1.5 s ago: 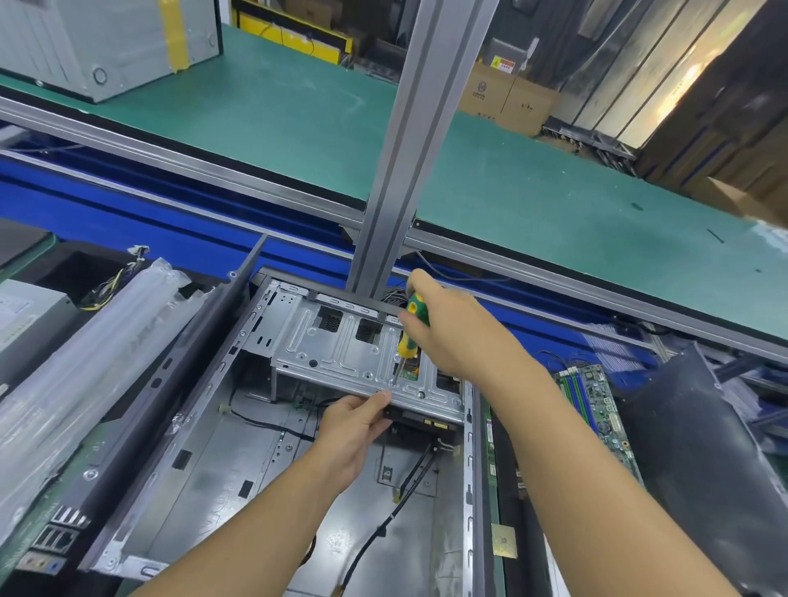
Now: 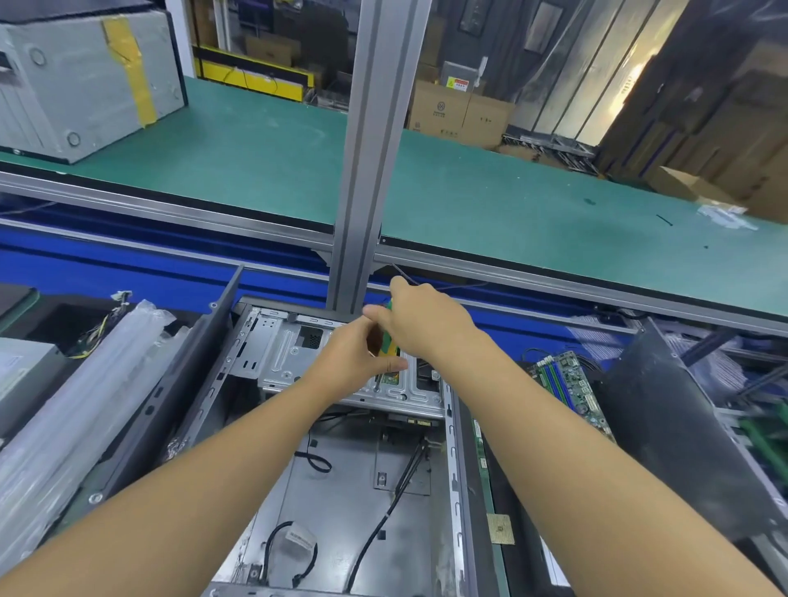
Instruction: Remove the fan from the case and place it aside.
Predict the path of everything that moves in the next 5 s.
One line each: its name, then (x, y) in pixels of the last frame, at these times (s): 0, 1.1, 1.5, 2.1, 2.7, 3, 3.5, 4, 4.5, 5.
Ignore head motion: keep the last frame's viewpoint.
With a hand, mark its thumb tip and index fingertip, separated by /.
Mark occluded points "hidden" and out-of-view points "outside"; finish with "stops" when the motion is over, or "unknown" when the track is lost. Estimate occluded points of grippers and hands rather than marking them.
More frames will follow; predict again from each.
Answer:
green and yellow screwdriver: (388, 340) (391, 341) (391, 342) (390, 343) (391, 347) (388, 347) (402, 346) (569, 380) outside outside
left hand: (409, 363)/(392, 341) (404, 362)/(404, 337) (407, 364)/(395, 337) (407, 364)/(406, 340) (401, 370)/(402, 348) (390, 368)/(389, 356) (380, 390)/(377, 383) (449, 416)/(457, 414) outside outside
right hand: (368, 304)/(398, 299) (383, 305)/(396, 301) (363, 301)/(400, 295) (375, 302)/(393, 294) (382, 308)/(388, 304) (364, 313)/(386, 303) (401, 322)/(402, 312) (595, 348)/(608, 339) (683, 551)/(675, 556) outside

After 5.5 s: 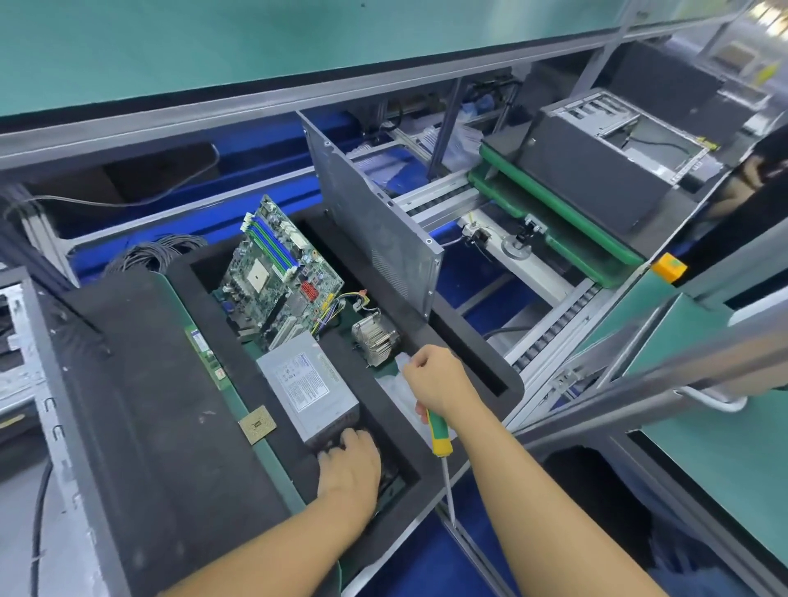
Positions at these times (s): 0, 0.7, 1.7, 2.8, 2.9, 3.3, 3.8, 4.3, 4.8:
green and yellow screwdriver: (440, 438) (466, 421) (397, 398) (247, 367) (103, 371) outside outside outside outside
black cooling fan: (382, 481) (384, 434) (372, 319) hidden hidden hidden hidden hidden hidden
left hand: (352, 469)/(351, 438) (373, 424)/(367, 426) (301, 316)/(309, 303) (95, 325)/(114, 304) outside/(27, 313) outside outside outside outside
right hand: (419, 367)/(414, 373) (431, 348)/(426, 355) (373, 339)/(388, 337) (238, 312)/(223, 287) (101, 304)/(55, 273) outside outside outside outside

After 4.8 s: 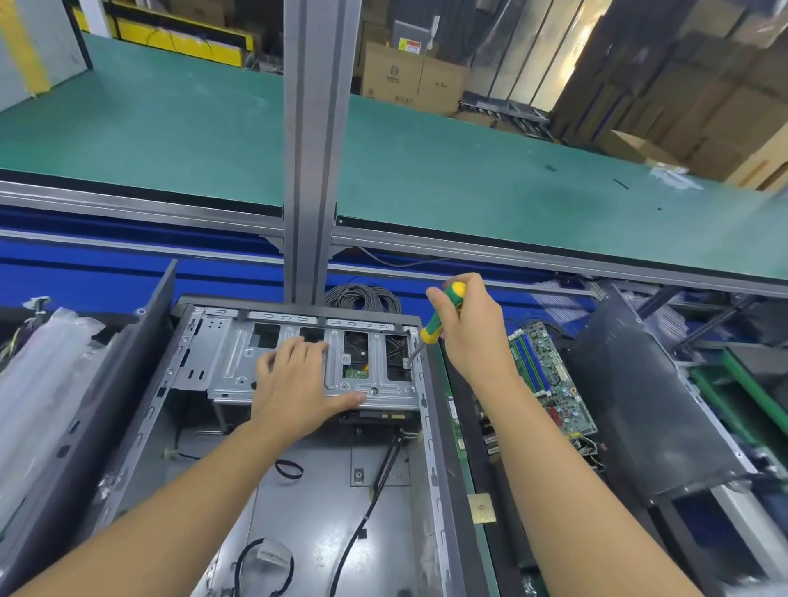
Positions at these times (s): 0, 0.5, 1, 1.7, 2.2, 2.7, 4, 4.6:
green and yellow screwdriver: (433, 327) (426, 320) (432, 321) (420, 325) (425, 316) (421, 311) (428, 326) (427, 325)
left hand: (367, 390)/(324, 338) (368, 391)/(323, 339) (396, 349)/(409, 328) (413, 350)/(422, 344) (427, 328)/(430, 322) (426, 329)/(424, 323) (442, 344)/(444, 326) (437, 341)/(440, 321)
right hand: (433, 286)/(445, 292) (414, 285)/(429, 286) (425, 279)/(459, 293) (414, 284)/(410, 291) (403, 273)/(433, 275) (407, 298)/(403, 283) (422, 275)/(446, 278) (425, 275)/(438, 271)

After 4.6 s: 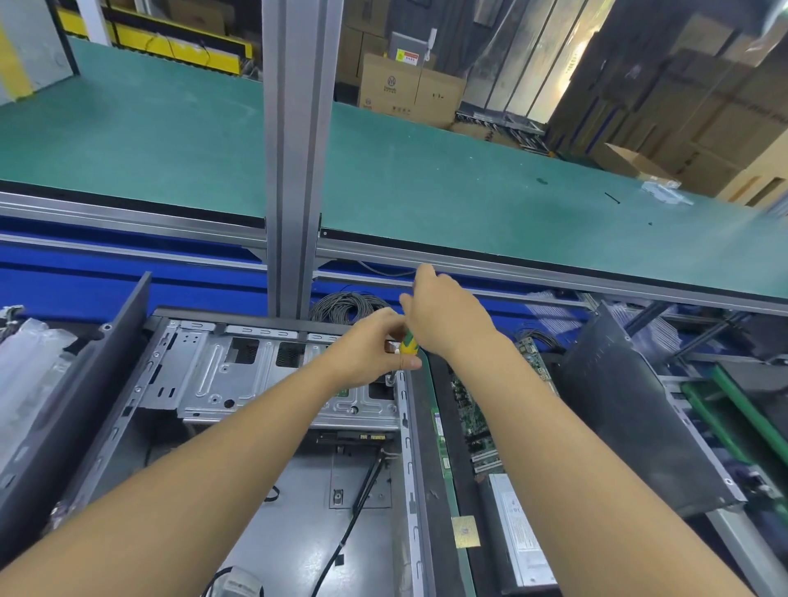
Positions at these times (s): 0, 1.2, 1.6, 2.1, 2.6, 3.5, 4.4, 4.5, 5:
green and yellow screwdriver: (409, 343) (447, 328) (610, 413) (700, 508) (489, 371) (357, 340) (337, 329) stops
left hand: (420, 359)/(423, 338) (387, 368)/(387, 369) (543, 555)/(543, 554) outside (385, 374)/(400, 380) (326, 368)/(330, 366) (321, 354)/(340, 323) (329, 351)/(343, 320) (355, 353)/(352, 331)
right hand: (407, 291)/(421, 288) (463, 301)/(461, 283) (637, 389)/(647, 382) (726, 482)/(748, 481) (515, 327)/(528, 333) (361, 307)/(372, 305) (327, 304)/(331, 297) (334, 316)/(322, 318) (328, 290)/(347, 288)

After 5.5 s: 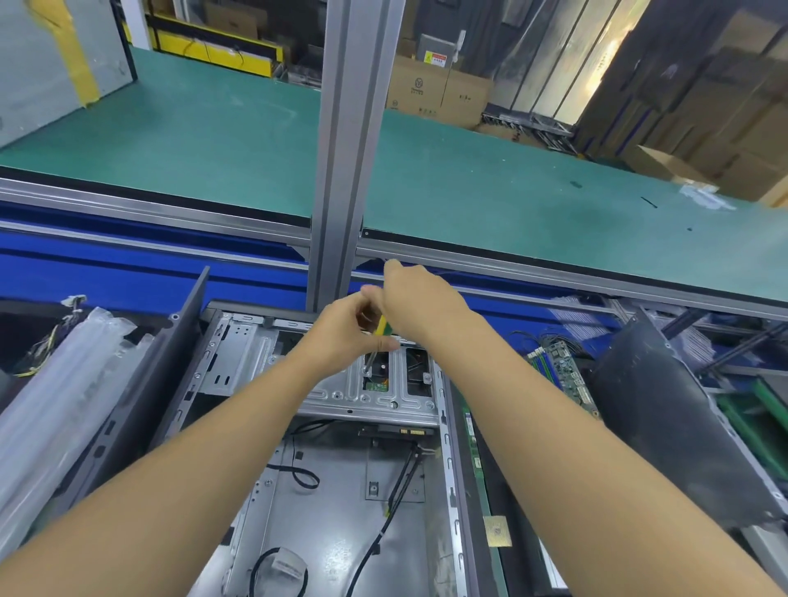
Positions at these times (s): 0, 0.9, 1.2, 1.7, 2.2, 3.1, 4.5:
green and yellow screwdriver: (383, 326) (379, 333) (381, 331) (381, 329) (375, 324) (377, 324) (401, 316)
left hand: (400, 344)/(387, 323) (378, 344)/(386, 330) (400, 349)/(395, 327) (402, 351)/(396, 323) (394, 349)/(389, 327) (390, 347)/(387, 331) (376, 358)/(369, 361)
right hand: (368, 282)/(393, 283) (371, 314)/(360, 296) (376, 288)/(390, 279) (370, 279)/(394, 280) (359, 278)/(391, 283) (354, 293)/(369, 283) (408, 293)/(396, 280)

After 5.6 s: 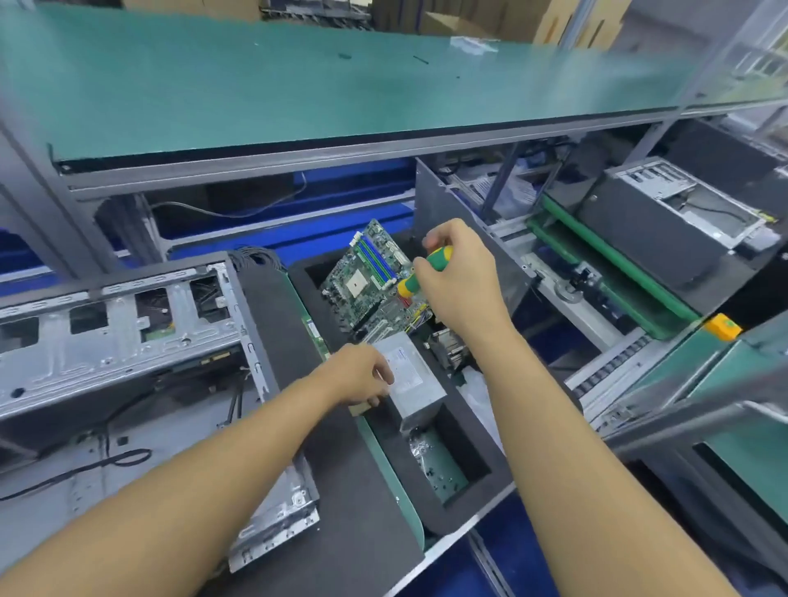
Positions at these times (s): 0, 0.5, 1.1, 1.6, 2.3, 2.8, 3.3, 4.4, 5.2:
green and yellow screwdriver: (416, 279) (210, 251) (215, 264) (194, 273) (202, 266) (194, 262) (208, 275) (197, 268) (208, 268)
left hand: (378, 384)/(389, 386) (179, 318)/(188, 310) (217, 316)/(231, 311) (211, 318)/(226, 307) (218, 282)/(219, 269) (214, 286)/(217, 268) (237, 290)/(221, 269) (233, 284)/(220, 263) (217, 291)/(218, 273)
right hand: (421, 259)/(426, 248) (205, 202)/(209, 194) (202, 225)/(206, 217) (151, 247)/(188, 229) (126, 238)/(158, 207) (194, 262)/(157, 243) (197, 233)/(209, 217) (153, 218)/(211, 207) (189, 262)/(183, 235)

